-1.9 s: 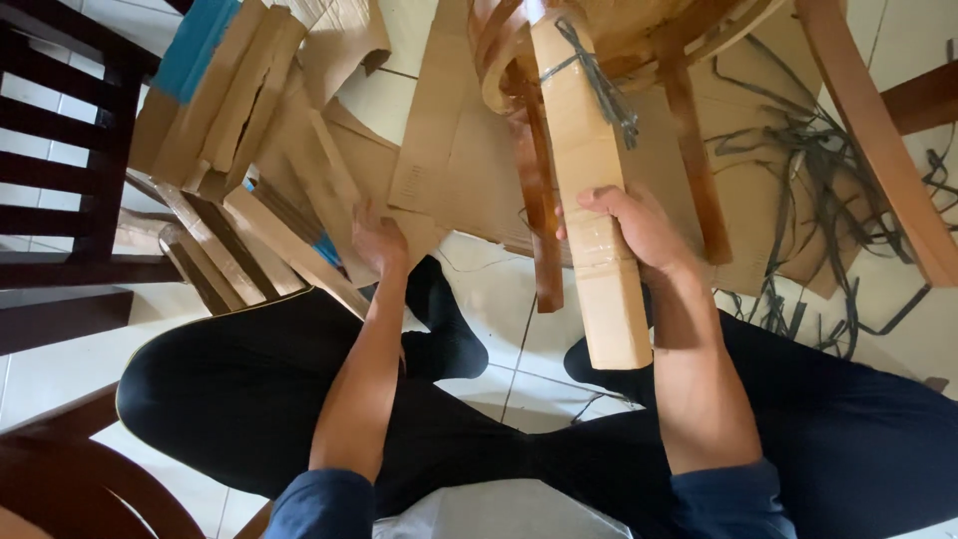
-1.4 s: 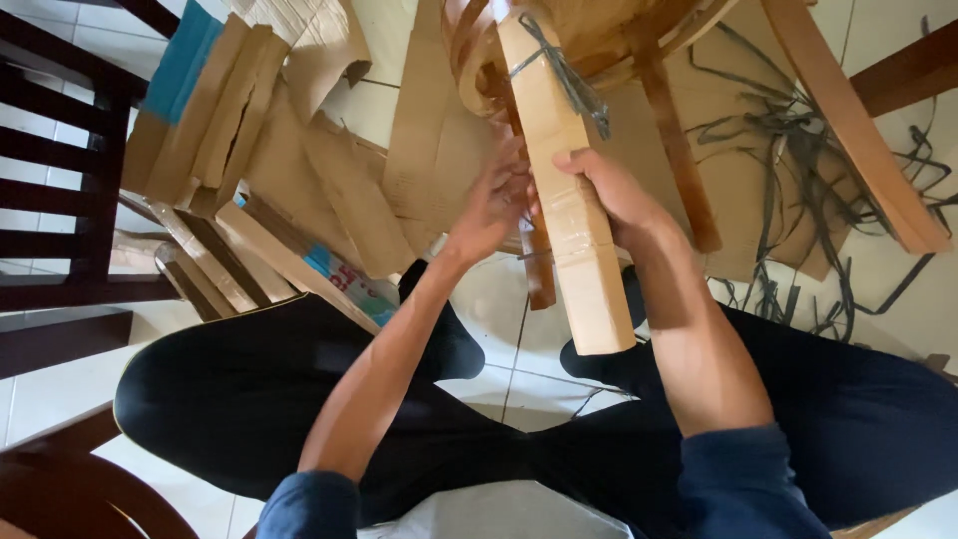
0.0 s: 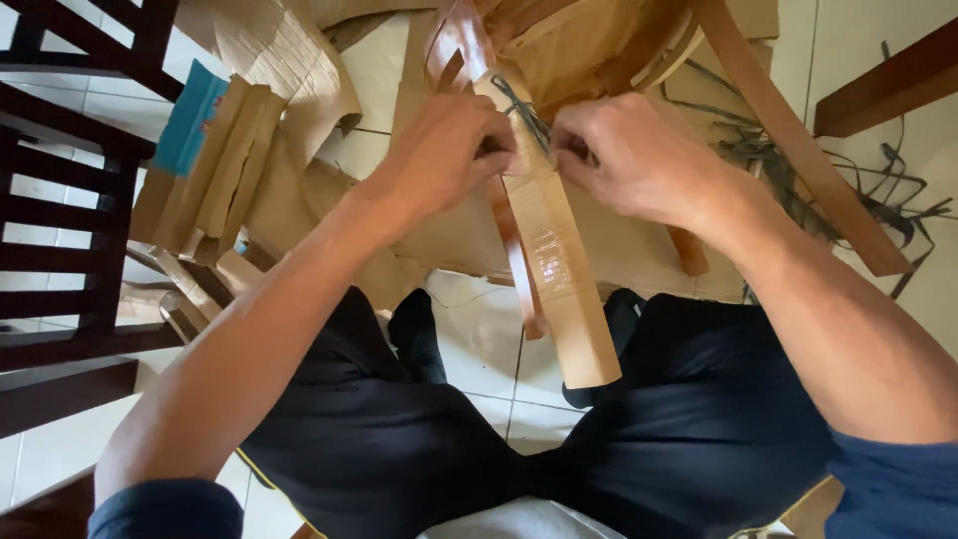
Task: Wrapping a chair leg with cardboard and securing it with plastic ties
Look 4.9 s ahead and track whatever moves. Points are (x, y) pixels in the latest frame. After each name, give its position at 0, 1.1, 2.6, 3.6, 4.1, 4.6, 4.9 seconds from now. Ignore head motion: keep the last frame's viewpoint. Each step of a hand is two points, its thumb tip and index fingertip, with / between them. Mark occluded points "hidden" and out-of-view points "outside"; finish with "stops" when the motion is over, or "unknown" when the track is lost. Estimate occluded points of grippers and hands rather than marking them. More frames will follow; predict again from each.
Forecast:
grey plastic tie: hidden (515, 164) (544, 182) (537, 159) stops
left hand: (501, 159)/(500, 151) (492, 167)/(495, 129) (536, 121)/(532, 162) (478, 110)/(481, 136) (498, 129)/(496, 156) stops
right hand: (567, 158)/(571, 154) (541, 146)/(543, 151) (546, 150)/(550, 150) (614, 116)/(608, 134) (605, 165)/(585, 175) (564, 173)/(565, 152) (641, 96)/(637, 90)

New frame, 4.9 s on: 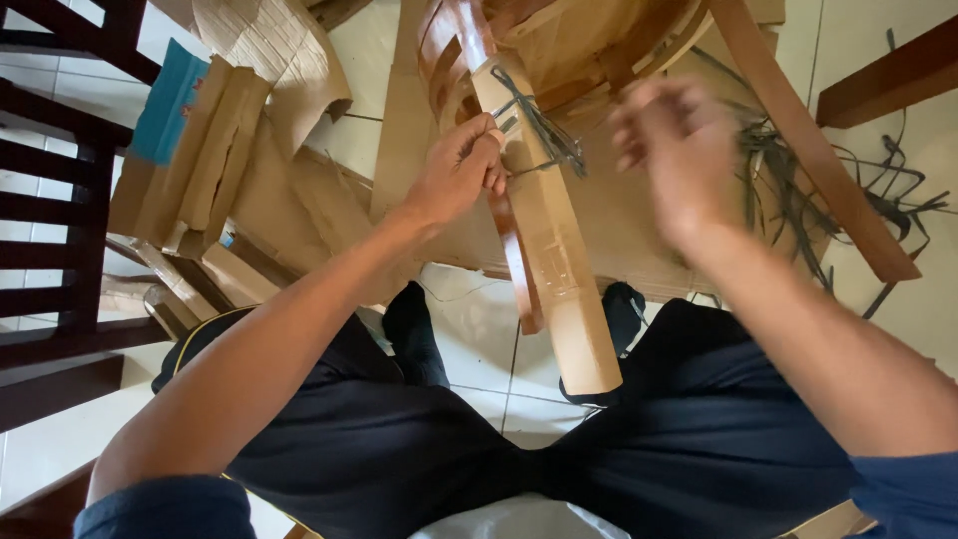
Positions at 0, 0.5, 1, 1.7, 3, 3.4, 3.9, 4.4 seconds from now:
left hand: (495, 138)/(494, 162) (493, 132)/(501, 153) (496, 135)/(499, 161) (551, 159)/(536, 180) (539, 156)/(548, 150) (539, 158)/(544, 147) (539, 159)/(543, 148) (533, 155)/(536, 151)
right hand: (641, 99)/(638, 92) (567, 174)/(566, 165) (561, 168)/(557, 165) (541, 168)/(541, 169) (552, 155)/(547, 156) (555, 148)/(549, 156) (556, 151)/(548, 160) (551, 158)/(551, 152)

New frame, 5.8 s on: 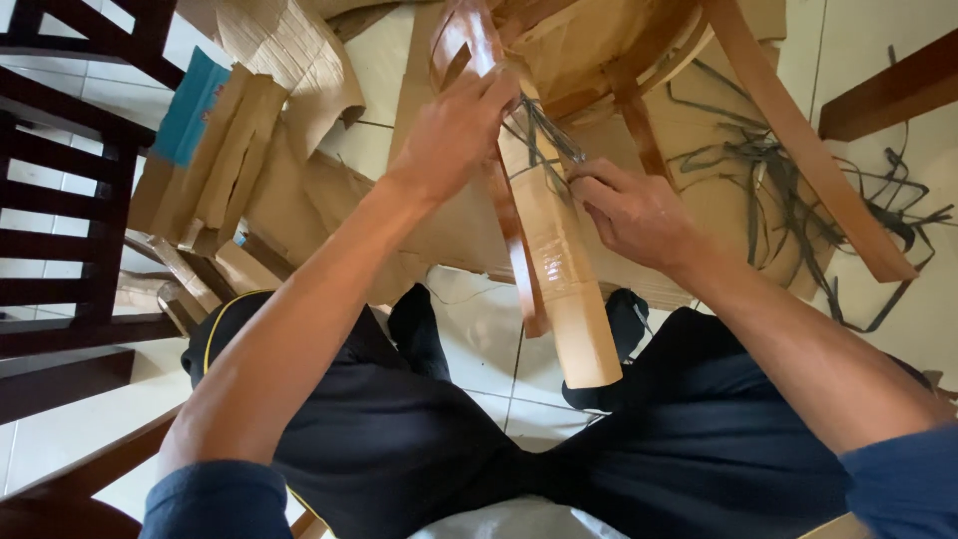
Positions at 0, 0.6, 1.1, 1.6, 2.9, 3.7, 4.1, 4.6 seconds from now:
taped cardboard sleeve: (552, 228) (552, 228) (552, 228) (576, 212) (622, 214) (572, 205) (565, 223) (565, 223)
grey plastic tie: hidden hidden hidden hidden hidden outside (689, 184) (565, 210)
left hand: (498, 116)/(508, 97) (393, 175)/(396, 155) (454, 227)/(439, 210) (532, 210)/(568, 214) (544, 193)/(571, 210) (540, 179)/(572, 202) (513, 157)/(519, 126) (567, 234)/(575, 196)
right hand: (588, 195)/(580, 194) (622, 146)/(642, 84) (659, 114)/(651, 99) (783, 207)/(786, 176) (721, 394)/(719, 394) outside (729, 179)/(721, 191) (573, 212)/(589, 220)

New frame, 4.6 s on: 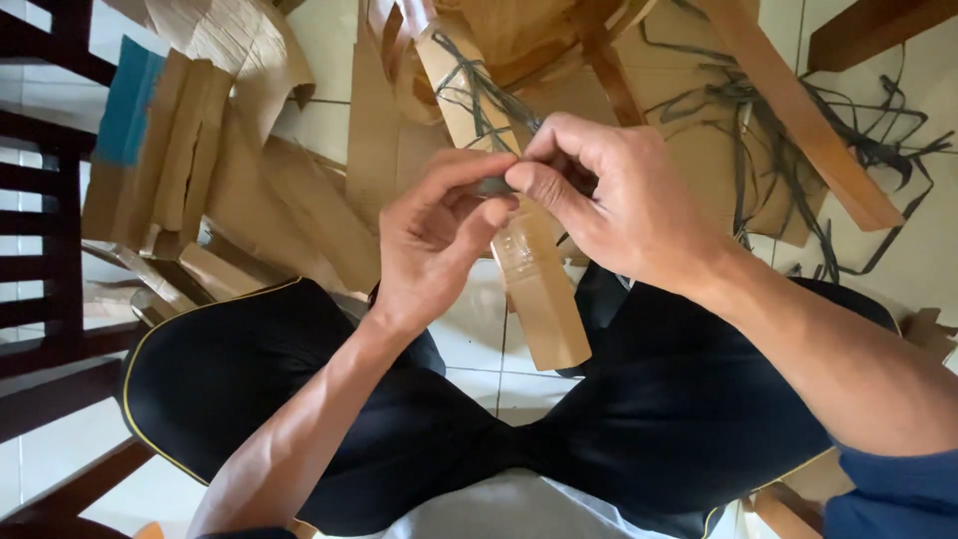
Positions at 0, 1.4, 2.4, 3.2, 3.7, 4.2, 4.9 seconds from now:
grey plastic tie: (497, 184) (507, 186) (489, 169) (519, 193) (522, 214) (510, 245) (558, 168)
left hand: (503, 209)/(507, 167) (483, 201)/(491, 212) (478, 210)/(470, 203) (572, 137)/(541, 130) (496, 180)/(523, 189) (501, 193)/(506, 192) (504, 177)/(502, 204)
right hand: (504, 185)/(523, 192) (525, 205)/(517, 202) (523, 176)/(522, 170) (536, 210)/(532, 213) (534, 214)/(528, 205) (528, 185)/(527, 190) (571, 146)/(555, 173)

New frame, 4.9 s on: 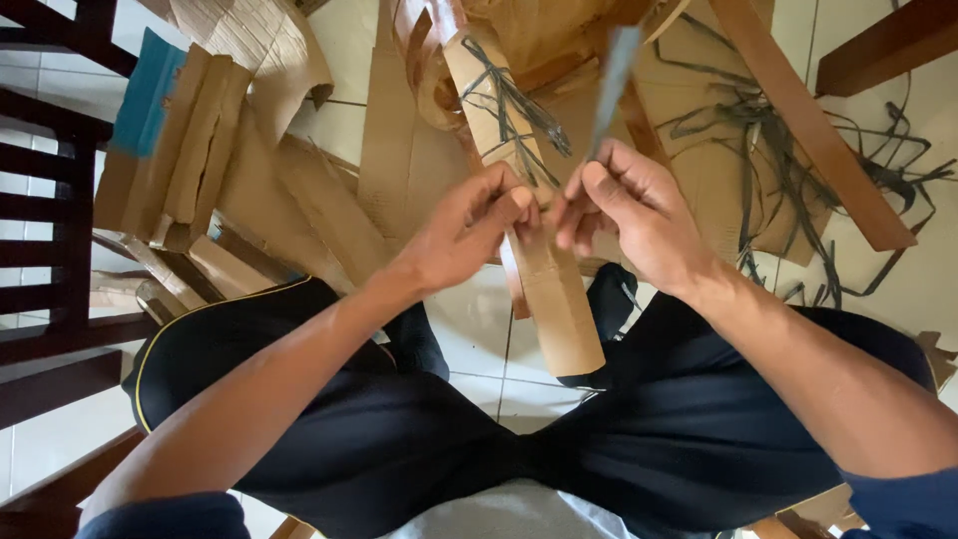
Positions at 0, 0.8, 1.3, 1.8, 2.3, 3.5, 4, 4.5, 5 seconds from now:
grey plastic tie: (576, 187) (550, 207) (551, 208) (539, 208) (542, 203) (537, 227) (546, 221) (540, 206) (536, 202)
left hand: (522, 192)/(517, 219) (510, 198)/(506, 219) (506, 198)/(508, 220) (519, 216)/(514, 230) (534, 189)/(527, 201) (535, 221)/(529, 214) (528, 195)/(539, 186) (530, 197)/(537, 189) (527, 202)/(529, 194)
right hand: (591, 167)/(573, 192) (587, 218)/(583, 196) (586, 200)/(575, 205) (537, 196)/(542, 198) (544, 204)/(551, 214) (554, 217)/(549, 201) (548, 200)/(556, 205) (548, 191)/(545, 199) (546, 189)/(545, 198)

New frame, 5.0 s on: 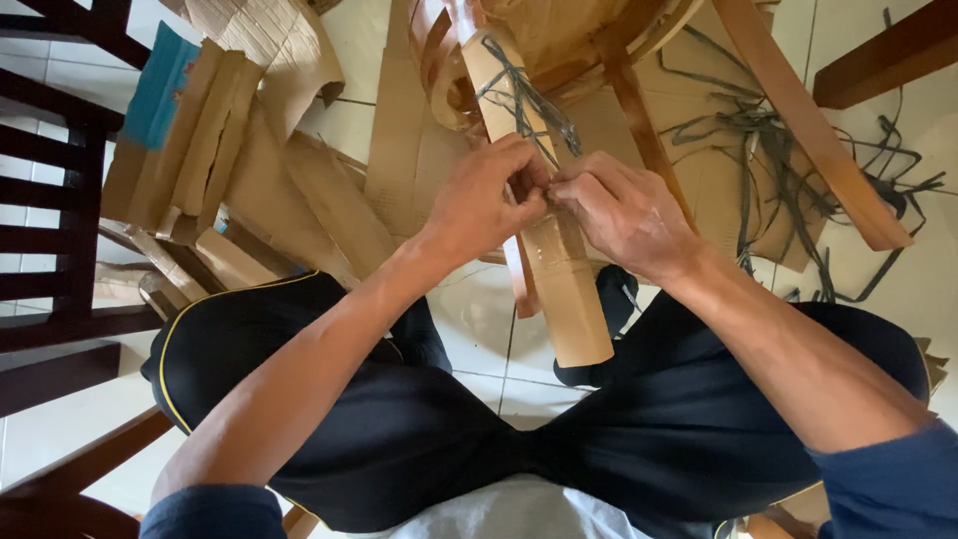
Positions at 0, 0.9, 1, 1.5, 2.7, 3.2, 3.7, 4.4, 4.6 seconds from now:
left hand: (540, 198)/(542, 190) (527, 192)/(531, 180) (519, 188)/(526, 175) (507, 186)/(505, 185) (579, 248)/(580, 253) (574, 245)/(565, 254) (569, 246)/(559, 251) (536, 238)/(549, 239) (539, 236)/(555, 238)
right hand: (560, 185)/(559, 193) (583, 215)/(582, 212) (584, 212)/(582, 212) (598, 215)/(582, 216) (620, 258)/(616, 246) (606, 270)/(593, 256) (612, 275)/(602, 270) (694, 360)/(696, 349) (708, 362)/(711, 360)

